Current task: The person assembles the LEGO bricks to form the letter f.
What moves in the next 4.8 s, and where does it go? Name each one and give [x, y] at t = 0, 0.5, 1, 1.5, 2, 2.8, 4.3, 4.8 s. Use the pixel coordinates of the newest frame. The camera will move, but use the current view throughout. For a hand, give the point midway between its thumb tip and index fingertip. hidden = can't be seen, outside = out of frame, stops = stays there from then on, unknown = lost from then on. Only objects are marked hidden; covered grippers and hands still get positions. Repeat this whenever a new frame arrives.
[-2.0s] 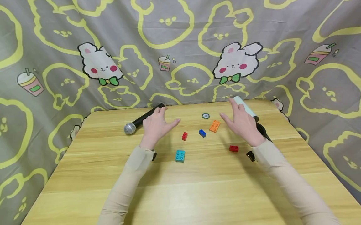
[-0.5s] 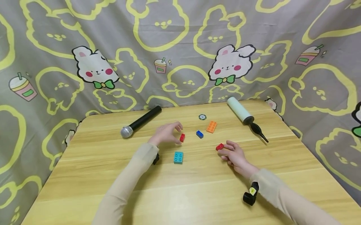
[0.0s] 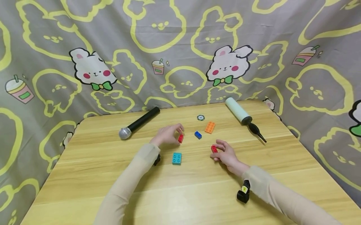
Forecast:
small red LEGO brick: [181, 139] [181, 139] [195, 145] [205, 156] [206, 158] [207, 158] [202, 160] [200, 161]
small red LEGO brick: [214, 149] [213, 151] [212, 154] [207, 162] [207, 163] [207, 163] [203, 165] [201, 166]
left hand: [182, 138] [182, 138] [196, 144] [206, 155] [209, 160] [208, 162] [203, 164] [201, 166]
right hand: [215, 148] [215, 149] [212, 153] [208, 158] [208, 159] [207, 159] [212, 151] [218, 128]

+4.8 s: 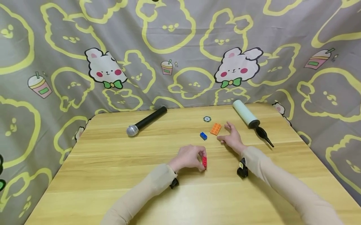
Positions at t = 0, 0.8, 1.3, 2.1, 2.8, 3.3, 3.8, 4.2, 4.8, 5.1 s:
orange LEGO plate: [215, 129] [215, 129] [211, 133] [214, 133] [213, 148] [209, 158] stops
right hand: [224, 130] [220, 127] [219, 129] [220, 130] [220, 145] [215, 154] stops

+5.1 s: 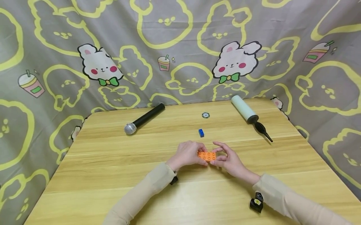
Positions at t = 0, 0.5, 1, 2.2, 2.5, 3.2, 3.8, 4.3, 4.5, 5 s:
small blue LEGO brick: [201, 133] [201, 133] [201, 133] [201, 133] [202, 133] [201, 132] [204, 143] [204, 154] stops
left hand: [208, 160] [207, 160] [205, 159] [201, 131] [203, 131] [203, 132] [204, 145] [205, 156] stops
right hand: [214, 154] [213, 154] [207, 156] [204, 156] stops

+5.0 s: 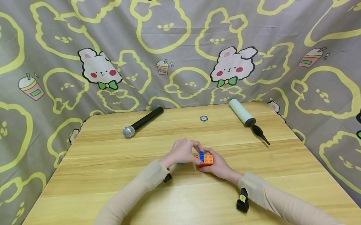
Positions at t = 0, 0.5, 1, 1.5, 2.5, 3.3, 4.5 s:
teal square LEGO brick: [181, 164] [181, 164] hidden hidden [184, 157] [185, 157] [208, 154]
left hand: [203, 159] [203, 159] [203, 159] [203, 161] [183, 160] [182, 160] [205, 155]

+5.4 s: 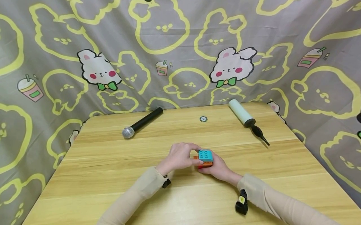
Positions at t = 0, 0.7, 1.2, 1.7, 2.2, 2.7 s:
orange LEGO plate: [205, 163] [205, 164] [205, 163] [205, 163] [198, 161] [200, 154]
small blue LEGO brick: hidden hidden hidden hidden [202, 162] [198, 152]
teal square LEGO brick: [205, 156] [205, 156] [205, 156] [205, 156] [205, 156] [201, 145]
left hand: [203, 158] [203, 158] [203, 159] [203, 159] [200, 161] [195, 154]
right hand: [199, 161] [199, 161] [200, 161] [207, 156] [208, 156] [206, 149]

